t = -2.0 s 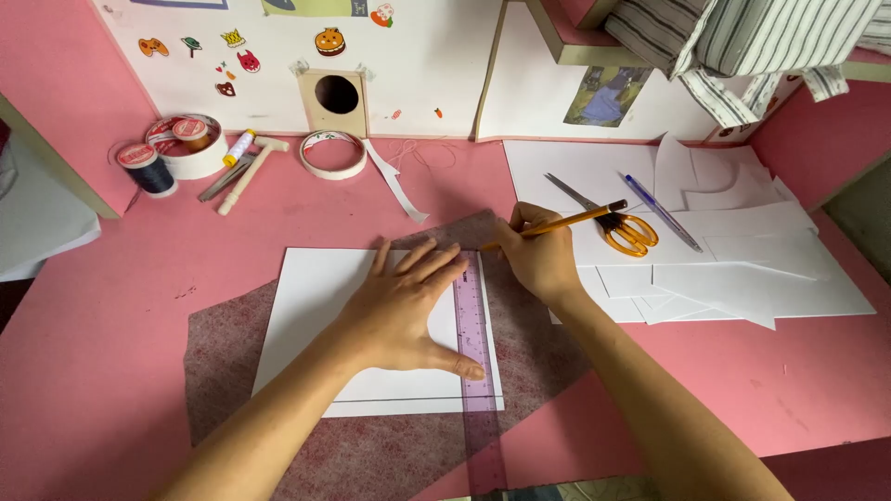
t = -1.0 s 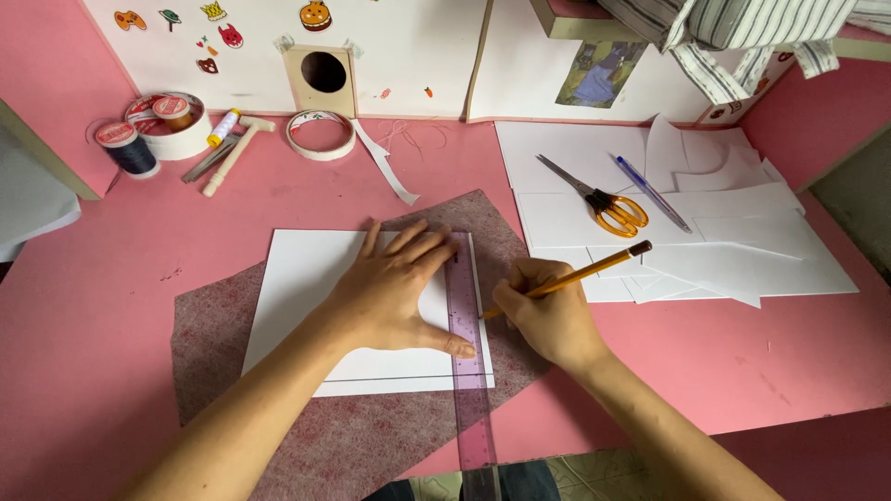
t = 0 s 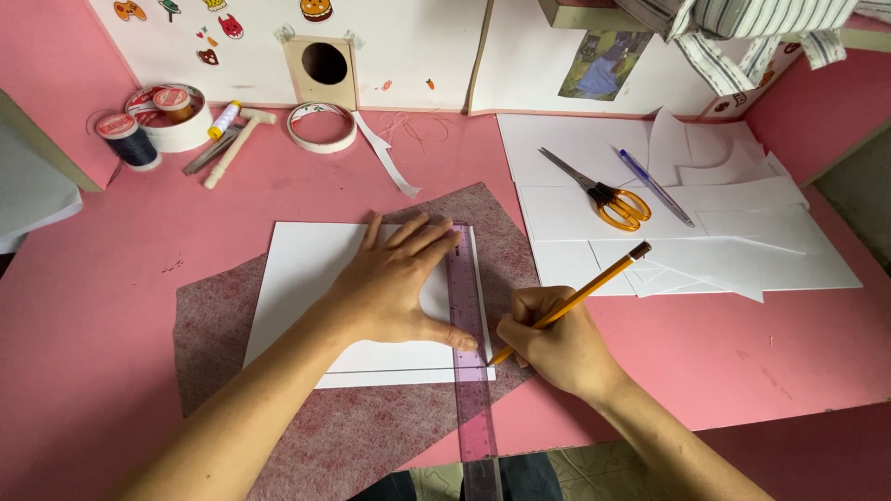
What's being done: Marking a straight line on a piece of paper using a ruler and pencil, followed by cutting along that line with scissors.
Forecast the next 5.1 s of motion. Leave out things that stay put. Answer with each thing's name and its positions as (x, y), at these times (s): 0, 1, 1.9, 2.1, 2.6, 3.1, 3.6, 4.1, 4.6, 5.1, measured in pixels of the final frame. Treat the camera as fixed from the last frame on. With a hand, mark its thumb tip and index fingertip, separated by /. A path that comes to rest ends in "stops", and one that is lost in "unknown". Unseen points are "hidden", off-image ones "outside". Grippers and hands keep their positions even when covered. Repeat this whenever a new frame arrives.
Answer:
orange pencil: (569, 305) (543, 185) (604, 303) (702, 244) (537, 154) (501, 158) stops
translucent purple ruler: (471, 344) (467, 317) (475, 340) (463, 338) (365, 260) (255, 213) (114, 242) stops
white paper sheet with ruled lines: (372, 303) (372, 303) (372, 303) (372, 303) (372, 303) (372, 303) (342, 303) (366, 248) (378, 130) outside
orange-handled scissors: (600, 192) (600, 192) (600, 192) (600, 192) (600, 192) (596, 195) (605, 166) (535, 175) (540, 187) (493, 212)
left hand: (480, 351)/(455, 239) (477, 349)/(455, 236) (470, 353)/(457, 230) (457, 335)/(466, 244) (386, 245)/(396, 212) (292, 209)/(317, 197) (371, 273)/(329, 215) (342, 205)/(328, 206) (365, 207)/(365, 164) (275, 132)/(251, 105)
right hand: (498, 326)/(511, 345) (488, 208)/(493, 226) (504, 320)/(539, 349) (525, 251)/(545, 289) (516, 210)/(532, 210) (612, 217)/(625, 196) (605, 195)/(615, 178) (506, 196)/(512, 177) (486, 218)/(502, 197) (473, 244)/(466, 248)

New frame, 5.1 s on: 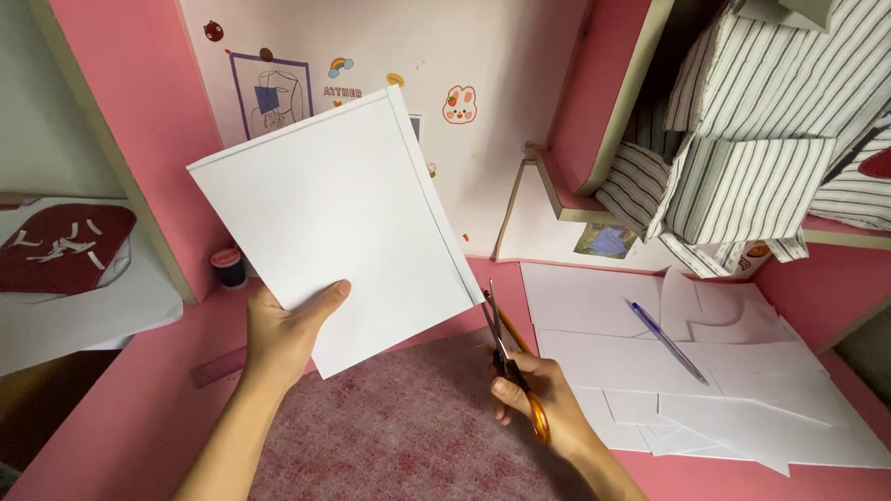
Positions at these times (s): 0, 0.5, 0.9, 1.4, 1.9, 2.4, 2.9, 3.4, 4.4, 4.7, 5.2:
white paper sheet with ruled lines: (348, 230) (355, 239) (349, 241) (345, 239) (342, 239) (342, 240) (364, 255) (367, 256) (368, 256) (394, 274) (406, 280)
orange-handled scissors: (507, 362) (495, 368) (493, 370) (491, 370) (490, 370) (489, 370) (497, 373) (496, 369) (499, 370) (510, 372) (512, 367)
left hand: (346, 287)/(333, 266) (355, 294)/(346, 277) (355, 296)/(344, 278) (351, 295)/(339, 275) (350, 294)/(337, 273) (350, 293)/(335, 272) (365, 304)/(355, 284) (369, 305)/(359, 284) (369, 305)/(360, 286) (386, 319)/(374, 293) (394, 326)/(389, 311)
right hand: (489, 387)/(484, 388) (478, 392)/(469, 359) (474, 394)/(466, 361) (468, 391)/(466, 369) (467, 392)/(468, 377) (466, 391)/(490, 399) (473, 392)/(486, 400) (470, 383)/(492, 401) (474, 385)/(485, 395) (498, 395)/(488, 387) (496, 389)/(492, 386)

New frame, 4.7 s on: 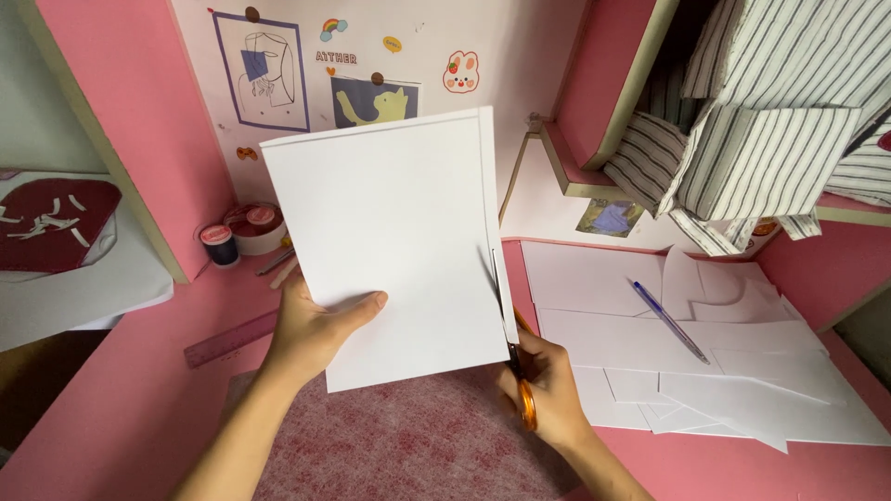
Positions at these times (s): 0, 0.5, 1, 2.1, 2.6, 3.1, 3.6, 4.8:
white paper sheet with ruled lines: (395, 248) (406, 256) (405, 254) (402, 254) (420, 269) (423, 273) (423, 271) (425, 317)
left hand: (384, 297)/(372, 271) (393, 304)/(388, 289) (393, 302)/(388, 284) (392, 304)/(384, 282) (403, 316)/(398, 298) (407, 320)/(401, 298) (407, 320)/(401, 301) (400, 302)/(394, 285)
right hand: (499, 374)/(489, 366) (497, 368)/(493, 365) (502, 375)/(494, 372) (496, 371)/(494, 370) (487, 363)/(490, 359) stops

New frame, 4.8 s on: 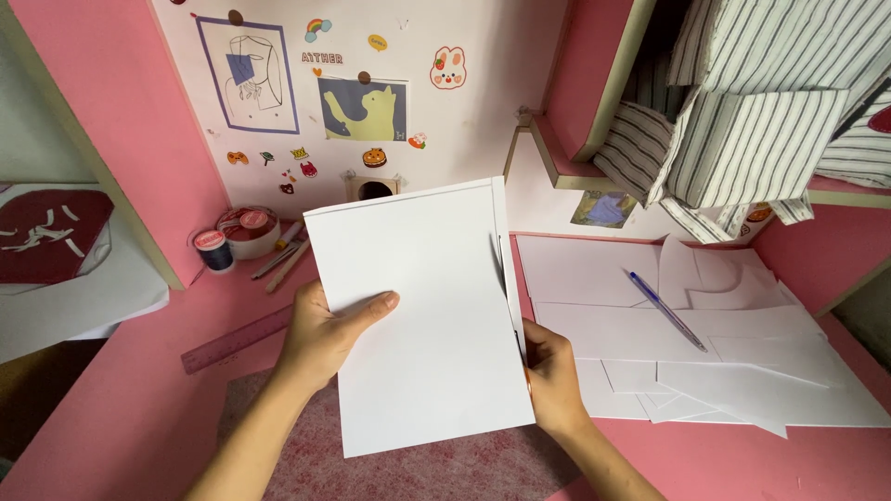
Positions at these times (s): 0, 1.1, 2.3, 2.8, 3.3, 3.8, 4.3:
white paper sheet with ruled lines: (420, 315) (420, 318) (433, 336) (439, 350) stops
orange-handled scissors: (521, 341) (521, 341) (526, 335) (533, 331) stops
left hand: (394, 300)/(388, 284) (394, 300)/(391, 280) (409, 317)/(408, 293) (419, 327)/(417, 306) stops
right hand: (489, 354)/(490, 353) (490, 356)/(484, 347) (507, 353)/(503, 352) (503, 346)/(506, 349) (516, 355)/(534, 360) (519, 357)/(535, 360) (519, 352)/(528, 360)

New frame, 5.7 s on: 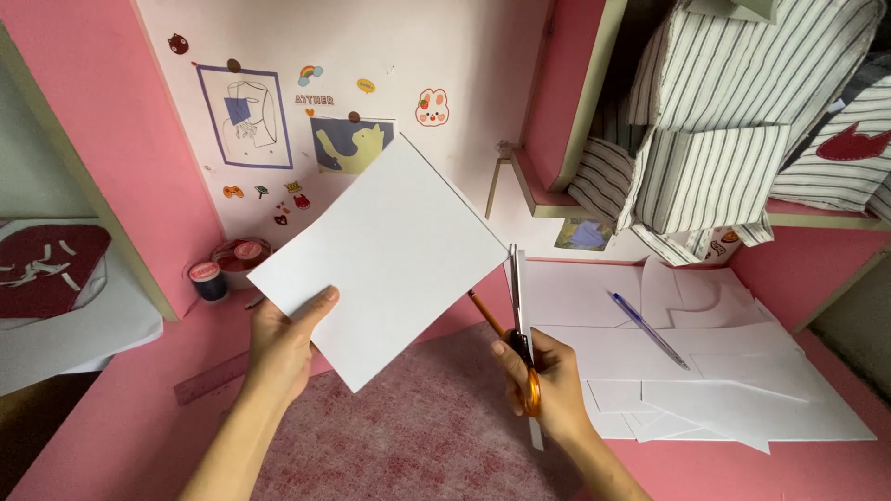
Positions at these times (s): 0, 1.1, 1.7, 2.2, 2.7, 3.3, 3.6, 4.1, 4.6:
white paper sheet with ruled lines: (379, 264) (350, 276) (352, 281) (350, 278) (348, 278) stops
orange-handled scissors: (518, 338) (512, 352) stops
left hand: (335, 294)/(324, 270) (286, 292)/(285, 279) (290, 296)/(288, 275) (288, 294)/(285, 278) (287, 293)/(284, 274) (287, 293)/(284, 277) (286, 292)/(283, 278) (285, 291)/(279, 269) (284, 292)/(281, 283)
right hand: (493, 345)/(508, 366) (492, 375)/(501, 383) (488, 374)/(492, 377) (482, 372)/(500, 384) (480, 369)/(498, 381) (487, 376)/(500, 387) (486, 376)/(496, 386) (482, 373)/(499, 387) (480, 371)/(495, 383)

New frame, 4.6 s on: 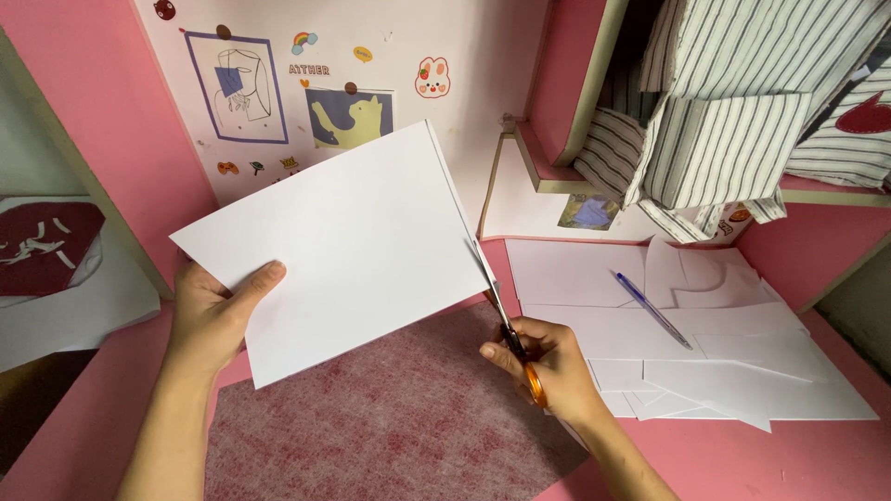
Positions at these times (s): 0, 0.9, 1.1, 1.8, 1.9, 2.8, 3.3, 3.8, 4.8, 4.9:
white paper sheet with ruled lines: (340, 250) (362, 266) (360, 265) (357, 265) (357, 264) (374, 283) (383, 299) stops
left hand: (279, 267)/(276, 259) (297, 275)/(295, 257) (296, 274)/(291, 259) (294, 275)/(291, 263) (295, 274)/(294, 258) (313, 285)/(313, 265) (324, 296)/(327, 272) (325, 296)/(328, 272) (320, 293)/(323, 267) (320, 293)/(322, 268)
right hand: (480, 348)/(495, 360) (484, 345)/(495, 353) (482, 344)/(495, 353) (483, 343)/(493, 350) (481, 342)/(492, 351) (504, 352)/(496, 357) (496, 354)/(490, 343) (503, 359)/(496, 348) stops

